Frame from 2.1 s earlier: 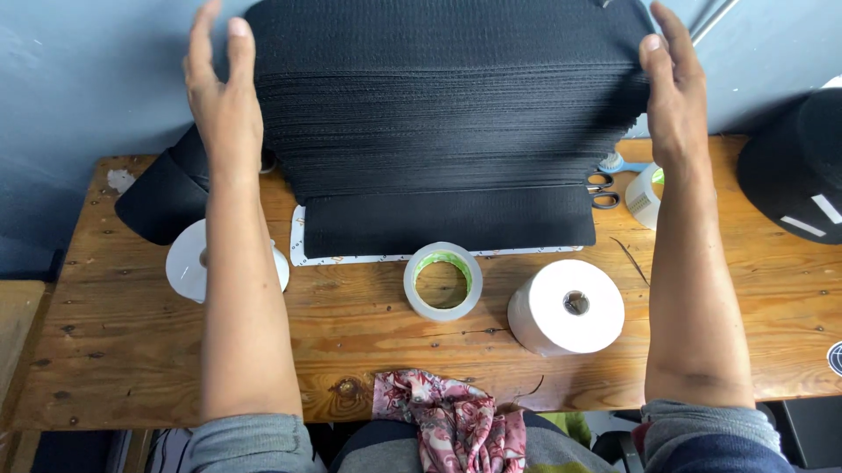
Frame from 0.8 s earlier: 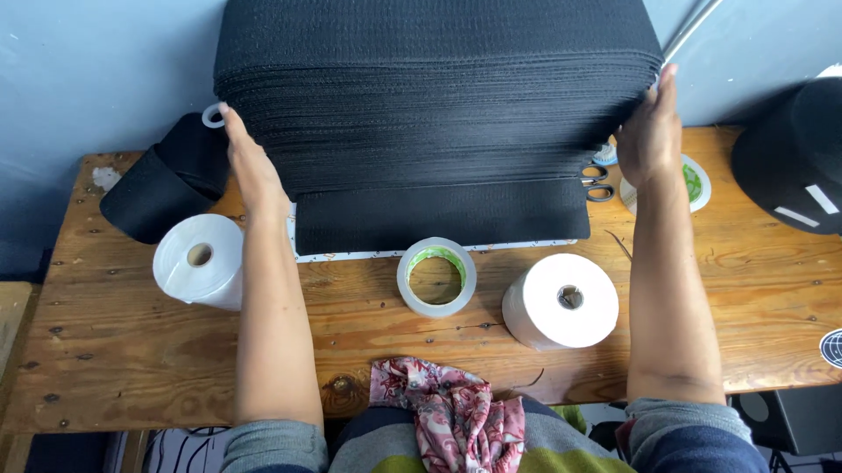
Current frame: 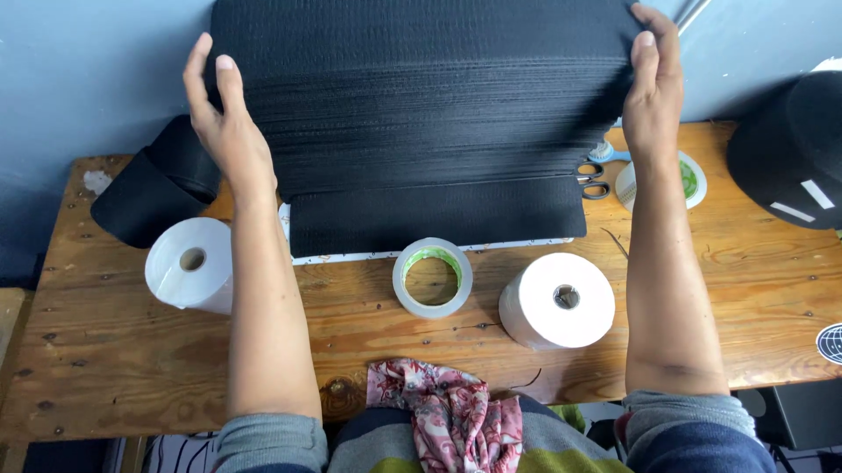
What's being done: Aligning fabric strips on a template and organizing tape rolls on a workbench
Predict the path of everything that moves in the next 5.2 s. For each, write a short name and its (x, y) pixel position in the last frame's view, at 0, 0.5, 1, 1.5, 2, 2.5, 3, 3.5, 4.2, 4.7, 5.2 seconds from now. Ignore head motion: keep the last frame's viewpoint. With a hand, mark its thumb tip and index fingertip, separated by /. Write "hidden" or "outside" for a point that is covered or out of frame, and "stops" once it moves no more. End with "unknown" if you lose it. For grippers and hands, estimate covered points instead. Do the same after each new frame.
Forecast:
clear tape roll with green core: (432, 277) (432, 277) (432, 277) (432, 277) (432, 277) (432, 277) (409, 282) (390, 284) stops
left hand: (220, 67)/(207, 43) (260, 71)/(254, 58) (274, 72)/(256, 61) (264, 72)/(255, 55) (353, 195)/(341, 151) (433, 348)/(437, 263) (414, 330)/(412, 268) (390, 197)/(372, 132) (424, 100)/(398, 26) (348, 223)/(337, 199) (328, 234)/(292, 206)
right hand: (647, 39)/(633, 16) (631, 57)/(624, 31) (610, 62)/(624, 31) (621, 60)/(630, 34) (634, 145)/(638, 126) (579, 207)/(574, 194) (612, 261)/(575, 251) (577, 363)/(558, 306) (633, 274)/(596, 242) (543, 226)/(561, 199) (532, 232)/(557, 195)

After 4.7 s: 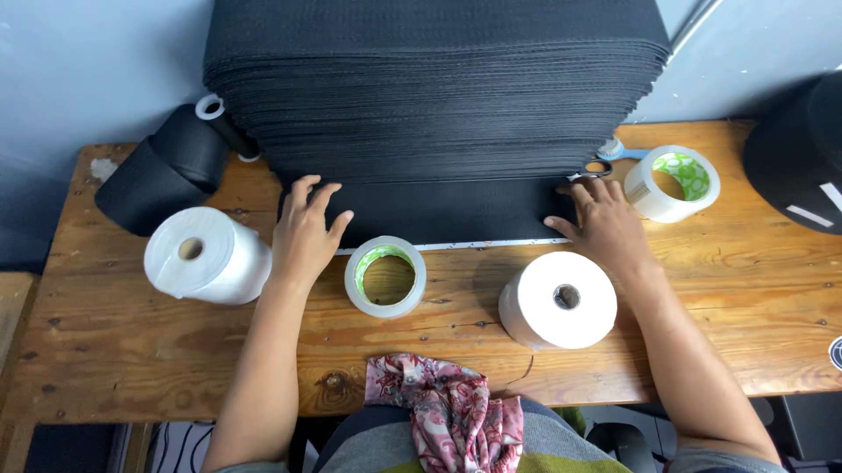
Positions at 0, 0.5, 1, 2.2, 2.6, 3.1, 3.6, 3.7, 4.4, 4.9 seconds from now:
black fabric strip: (441, 212) (432, 213) (433, 214) (440, 201) (439, 194) (443, 188) (445, 174) (445, 179) (453, 183) (446, 119)
left hand: (348, 214)/(337, 190) (329, 226)/(293, 197) (325, 219)/(273, 186) (296, 190)/(280, 179) (296, 181)/(275, 171) (288, 180)/(272, 168) (275, 179)/(273, 169) (278, 180)/(270, 166) (273, 176)/(265, 173) (207, 128)/(155, 109)
right hand: (547, 223)/(567, 195) (536, 228)/(562, 190) (554, 209)/(579, 170) (598, 176)/(609, 170) (606, 172)/(617, 167) (624, 170)/(636, 165) (636, 172)/(646, 165) (636, 172)/(645, 167) (643, 169)/(654, 165) (695, 116)/(721, 103)

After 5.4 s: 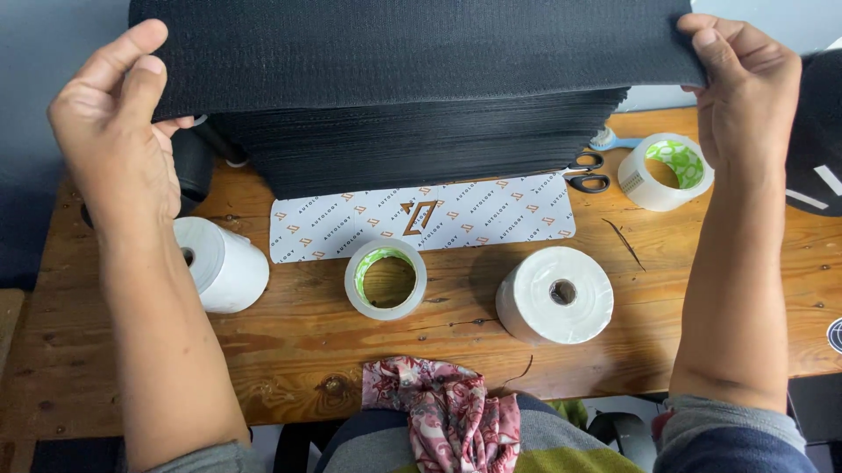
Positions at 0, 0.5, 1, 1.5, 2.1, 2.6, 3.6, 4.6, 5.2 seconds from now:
black fabric strip: (421, 50) (429, 45) (426, 27) (413, 7) (431, 111) (402, 187) (434, 224) (441, 226) (441, 226)
clear tape roll with green core: (385, 279) (385, 279) (385, 279) (385, 279) (385, 279) (385, 279) (385, 279) (389, 294) (313, 302)
left hand: (155, 64)/(157, 30) (213, 108)/(167, 20) (156, 22)/(131, 76) (129, 4)/(129, 21) (194, 141)/(139, 94) (258, 184)/(231, 158) (307, 249)/(308, 214) (402, 352)/(409, 267) (304, 355)/(334, 278)
right hand: (697, 32)/(689, 25) (686, 97)/(694, 27) (713, 10)/(724, 38) (696, 6)/(694, 11) (719, 95)/(728, 67) (616, 182)/(593, 170) (524, 264)/(526, 214) (585, 312)/(529, 264) (524, 352)/(497, 266)

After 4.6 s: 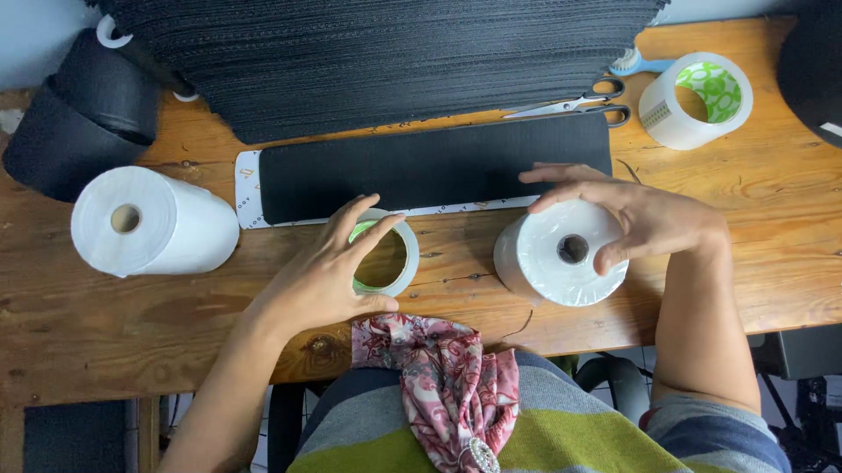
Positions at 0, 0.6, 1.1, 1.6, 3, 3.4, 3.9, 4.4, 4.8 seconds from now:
black fabric strip: (435, 168) (435, 168) (427, 167) (423, 173) (418, 194) stops
white printed template: (410, 177) (410, 177) (410, 177) (386, 180) (369, 196) (364, 196) (361, 198) (369, 193) (372, 191)
clear tape roll with green core: (372, 255) (285, 263) (227, 272) stops
glossy white plastic film roll: (562, 254) (562, 254) (562, 254) (551, 249) (594, 115) (586, 121) (565, 129) (599, 119) (647, 111)
left hand: (391, 310)/(397, 218) (286, 314)/(312, 231) (440, 212)/(429, 145) (440, 213)/(426, 154) (435, 232)/(422, 173) (436, 234)/(420, 174) (436, 228)/(420, 167) (433, 236)/(418, 176) (435, 236)/(417, 176)
right hand: (600, 270)/(536, 213) (526, 310)/(498, 216) (535, 310)/(514, 217) (545, 298)/(519, 218) (578, 153)/(584, 62) (575, 164)/(582, 69) (557, 174)/(562, 79) (584, 160)/(595, 70) (623, 147)/(645, 59)

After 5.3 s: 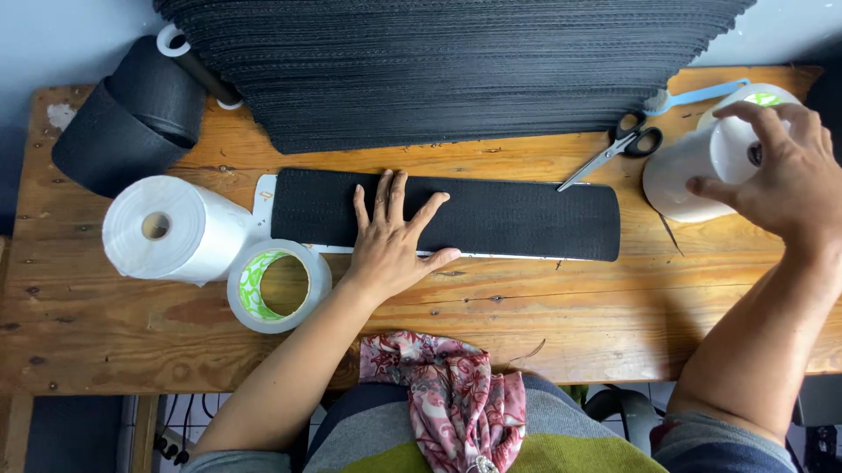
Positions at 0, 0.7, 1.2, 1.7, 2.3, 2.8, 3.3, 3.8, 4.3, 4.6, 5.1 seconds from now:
black fabric strip: (445, 215) (448, 212) (445, 211) (447, 209) (459, 198) (469, 201) (469, 197) (460, 203) (452, 200) stops
white printed template: (426, 217) (428, 213) (426, 213) (429, 211) (438, 202) (447, 206) stops
clear tape roll with green core: (279, 285) (279, 285) (279, 285) (279, 285) (250, 290) (231, 302) (221, 303) stops
white plastic roll with cardboard core: (178, 230) (178, 230) (178, 230) (178, 230) (146, 226) stops
left hand: (458, 253)/(445, 194) (458, 252)/(445, 188) (346, 246)/(313, 181) (306, 237)/(303, 182) (271, 249)/(276, 189) (258, 262)/(269, 208) (366, 275)/(311, 226) (366, 276)/(322, 224) (366, 275)/(327, 231) (367, 275)/(331, 230) (394, 270)/(359, 213)
right hand: (692, 194)/(721, 114) (467, 261)/(451, 204) (469, 252)/(451, 209) (471, 250)/(456, 205) (483, 238)/(467, 194) (499, 233)/(475, 195) (484, 235)/(479, 193) (475, 241)/(468, 199) (470, 236)/(462, 194) (464, 234)/(460, 192) (463, 238)/(456, 194)

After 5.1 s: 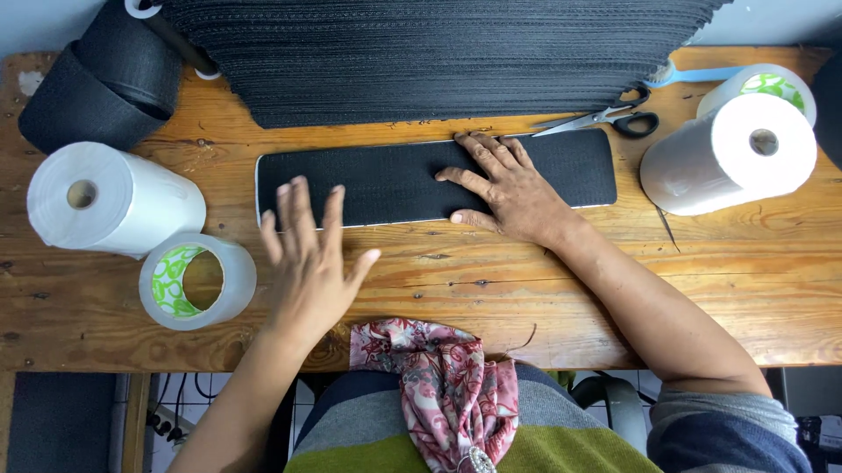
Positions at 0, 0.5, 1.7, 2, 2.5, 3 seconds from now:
black fabric strip: (437, 180) (425, 190) (417, 190) stops
white printed template: (434, 180) (422, 190) (414, 191) stops
left hand: (376, 250)/(341, 190) (425, 233)/(416, 165) (449, 228)/(441, 154) (447, 226)/(441, 157) (448, 226)/(443, 175) (448, 224)/(446, 175)
right hand: (449, 218)/(443, 173) (458, 231)/(451, 176) (529, 229)/(519, 165) (529, 232)/(518, 170) (529, 229)/(527, 180) (533, 212)/(530, 181)

